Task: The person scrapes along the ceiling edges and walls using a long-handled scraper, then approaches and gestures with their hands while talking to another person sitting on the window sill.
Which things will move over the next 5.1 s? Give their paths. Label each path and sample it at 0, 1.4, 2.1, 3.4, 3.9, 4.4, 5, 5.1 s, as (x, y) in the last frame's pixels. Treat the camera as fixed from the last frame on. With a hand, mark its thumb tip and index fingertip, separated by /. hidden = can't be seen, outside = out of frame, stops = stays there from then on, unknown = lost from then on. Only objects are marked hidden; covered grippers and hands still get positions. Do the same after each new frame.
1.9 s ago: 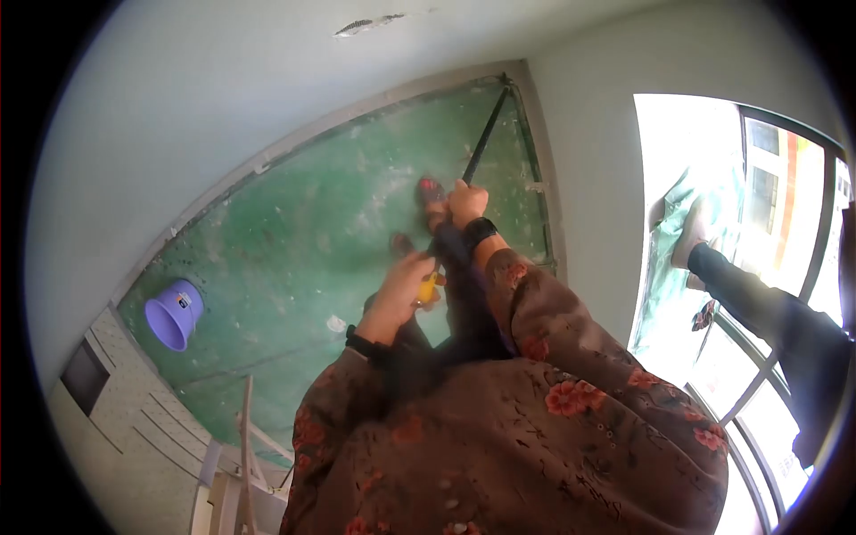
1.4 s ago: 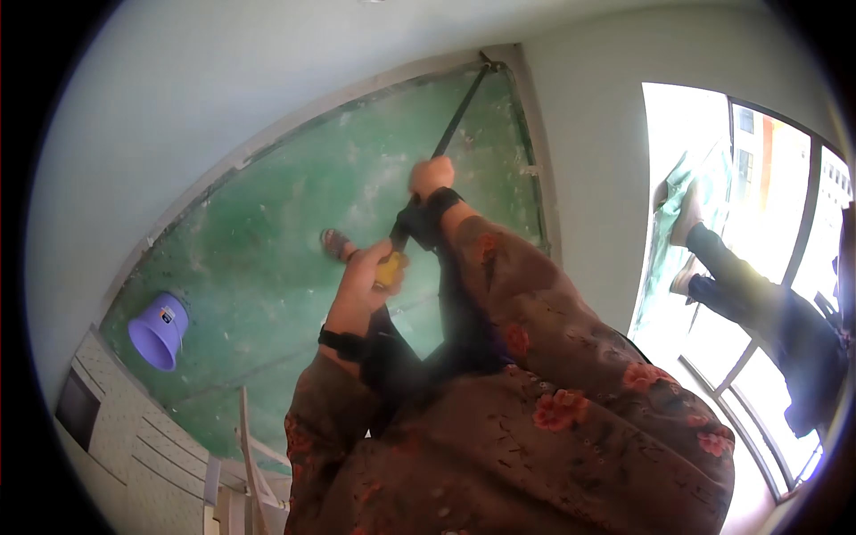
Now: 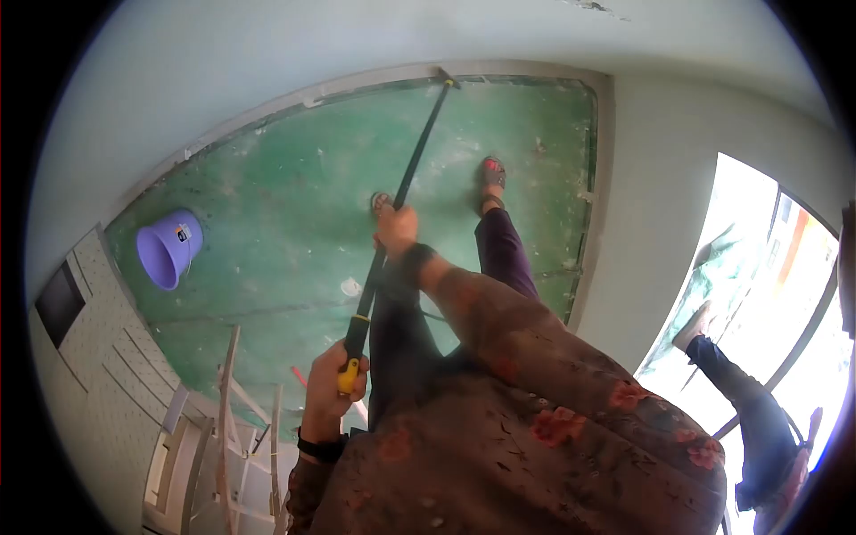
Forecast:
long-handled black and yellow scraper: (405, 185) (531, 248) (556, 225) (519, 234) (499, 246) (487, 240) stops
left hand: (341, 342)/(358, 340) (493, 378)/(495, 366) (497, 378)/(498, 373) (479, 382)/(483, 379) (526, 358)/(534, 351) (515, 349)/(520, 349) stops
right hand: (386, 200)/(382, 213) (546, 320)/(546, 323) (574, 296)/(579, 277) (542, 314)/(550, 293) (505, 297)/(507, 293) (492, 288)/(494, 288) (489, 305)/(493, 299) (492, 303)/(496, 297)

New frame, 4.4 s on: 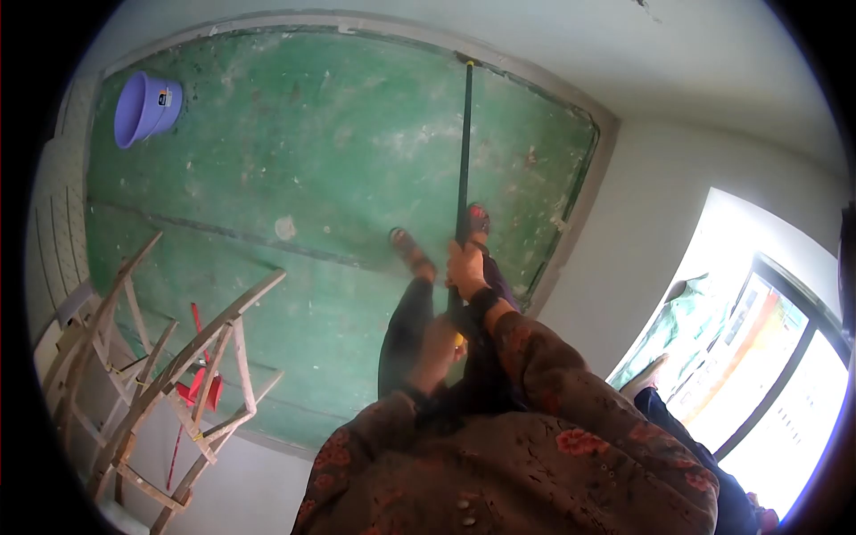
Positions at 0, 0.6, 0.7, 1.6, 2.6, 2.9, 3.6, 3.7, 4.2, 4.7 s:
long-handled black and yellow scraper: (464, 178) (464, 181) (466, 180) (474, 172) (464, 168) (418, 165) (340, 120) (338, 113) (339, 107) (320, 112)
left hand: (458, 314)/(462, 319) (457, 318)/(459, 323) (459, 317)/(462, 323) (476, 316)/(476, 324) (461, 325)/(460, 322) (409, 321)/(416, 318) (345, 281)/(355, 279) (336, 270)/(349, 270) (330, 267)/(338, 266) (312, 275)/(316, 279)
right hand: (446, 245)/(448, 248) (440, 253)/(446, 251) (444, 253)/(450, 250) (454, 244)/(459, 252) (444, 210)/(444, 217) (402, 209)/(404, 213) (333, 167)/(335, 179) (331, 161)/(335, 173) (324, 161)/(332, 163) (300, 161)/(309, 169)

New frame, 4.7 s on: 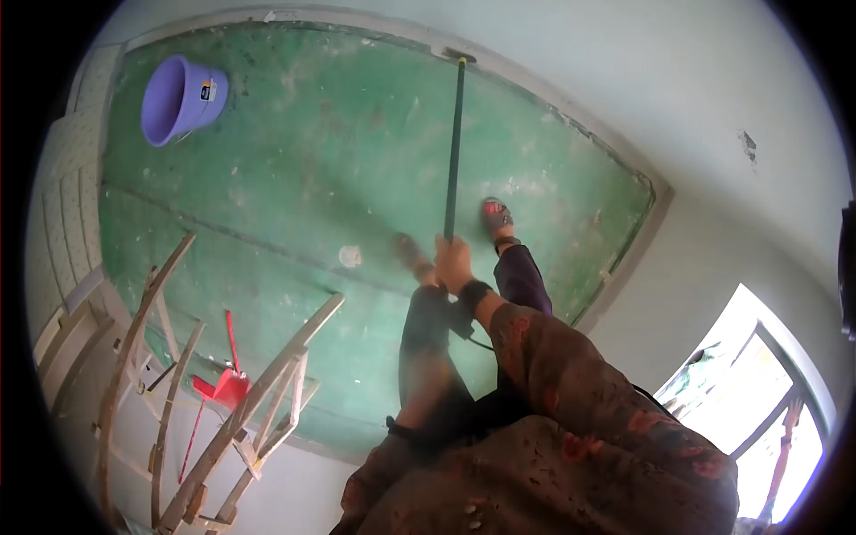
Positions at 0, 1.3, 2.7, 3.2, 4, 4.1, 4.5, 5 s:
long-handled black and yellow scraper: (452, 183) (426, 182) (365, 173) (359, 163) (332, 158) (331, 160) (323, 162) (344, 187)
left hand: (442, 355)/(442, 356) (414, 349)/(417, 345) (364, 325)/(372, 336) (354, 310)/(365, 310) (328, 298)/(338, 300) (326, 305)/(338, 304) (322, 305)/(334, 304) (324, 337)/(334, 337)
right hand: (432, 239)/(437, 245) (399, 244)/(407, 243) (357, 207)/(362, 222) (353, 195)/(359, 211) (329, 187)/(334, 202) (327, 191)/(331, 207) (320, 191)/(326, 209) (336, 212)/(339, 225)

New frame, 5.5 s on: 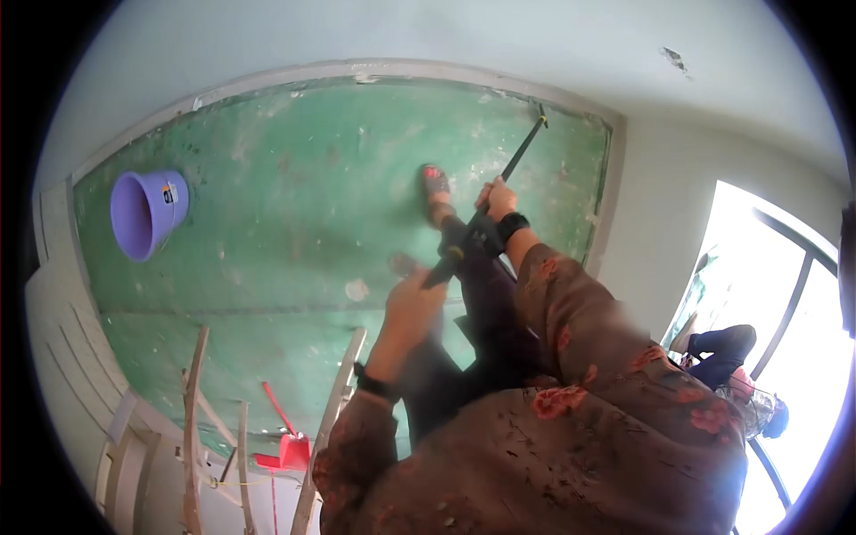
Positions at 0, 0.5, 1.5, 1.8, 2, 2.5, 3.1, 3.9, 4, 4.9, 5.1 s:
long-handled black and yellow scraper: (500, 182) (520, 124) (477, 126) (378, 128) (374, 130) (317, 128) (255, 162) (214, 153) (207, 150) (183, 159) (143, 159)
left hand: (438, 281)/(440, 279) (464, 205)/(462, 206) (386, 227)/(380, 210) (260, 278)/(265, 256) (241, 285)/(247, 258) (192, 254)/(203, 238) (155, 308)/(164, 284) (127, 270)/(138, 256) (120, 263)/(132, 249) (103, 254)/(115, 243) (92, 264)/(102, 253)
right hand: (496, 174)/(485, 185) (498, 131)/(492, 136) (437, 144)/(441, 154) (349, 151)/(345, 162) (355, 144)/(348, 158) (300, 165)/(300, 174) (257, 179)/(261, 188) (235, 153)/(232, 163) (221, 163)/(220, 168) (210, 169)/(210, 173) (158, 159)/(153, 171)

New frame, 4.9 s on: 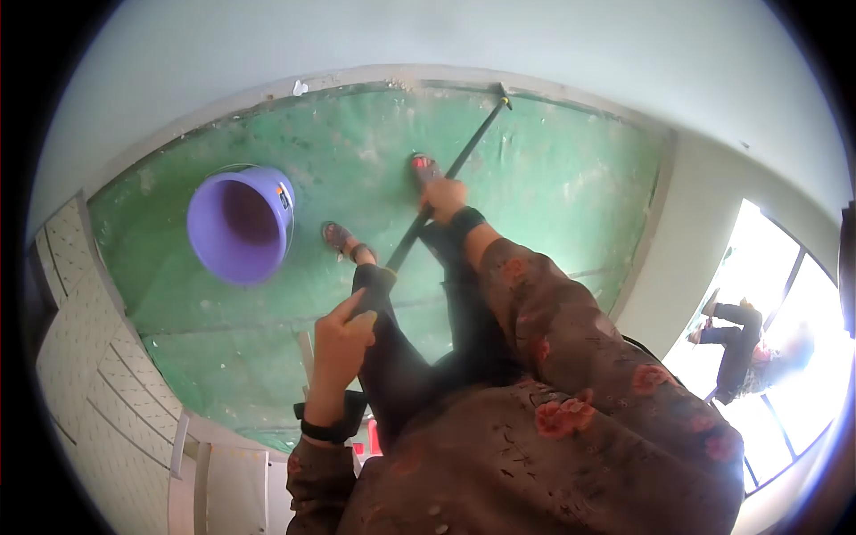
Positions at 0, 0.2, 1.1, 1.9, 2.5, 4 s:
long-handled black and yellow scraper: (445, 181) (410, 178) (444, 168) (484, 165) (425, 173) (295, 219)
left hand: (369, 317)/(368, 295) (332, 336)/(332, 312) (348, 303)/(351, 282) (412, 260)/(414, 244) (335, 334)/(332, 309) (250, 405)/(247, 377)
right hand: (425, 183)/(422, 187) (402, 175)/(394, 190) (424, 172)/(429, 172) (471, 155)/(466, 163) (407, 178)/(400, 192) (289, 220)/(283, 241)

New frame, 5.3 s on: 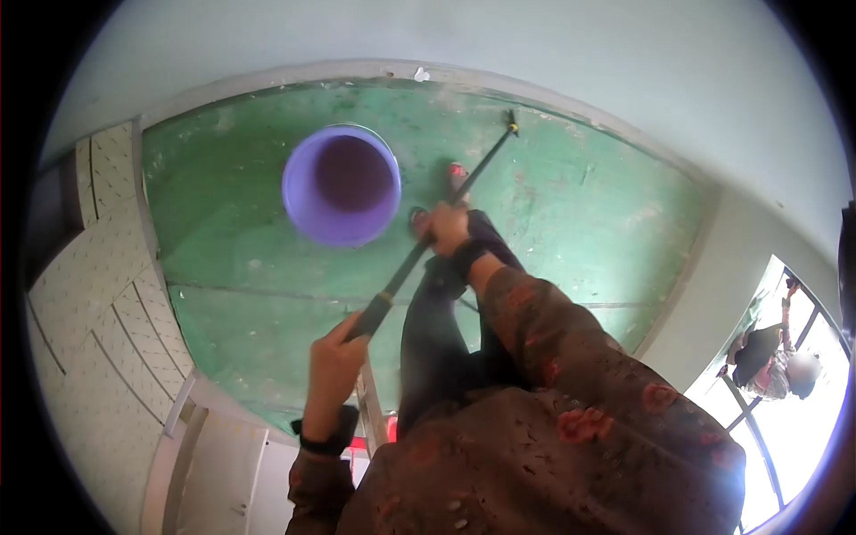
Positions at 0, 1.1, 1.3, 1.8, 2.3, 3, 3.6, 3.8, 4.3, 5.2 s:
long-handled black and yellow scraper: (449, 206) (269, 178) (252, 180) (216, 193) (223, 168) (244, 143) (250, 141) (258, 136) (247, 144) (254, 140)
left hand: (363, 339)/(360, 314) (184, 295)/(193, 278) (173, 287)/(183, 272) (139, 307)/(149, 290) (145, 261)/(156, 247) (153, 216)/(163, 207) (152, 214)/(162, 206) stops
right hand: (435, 200)/(432, 208) (279, 166)/(273, 178) (271, 169)/(262, 181) (223, 187)/(224, 197) (239, 155)/(227, 170) (235, 144)/(232, 155) (232, 145)/(232, 156) (237, 140)/(237, 152) (235, 144)/(235, 156) (242, 141)/(241, 154)

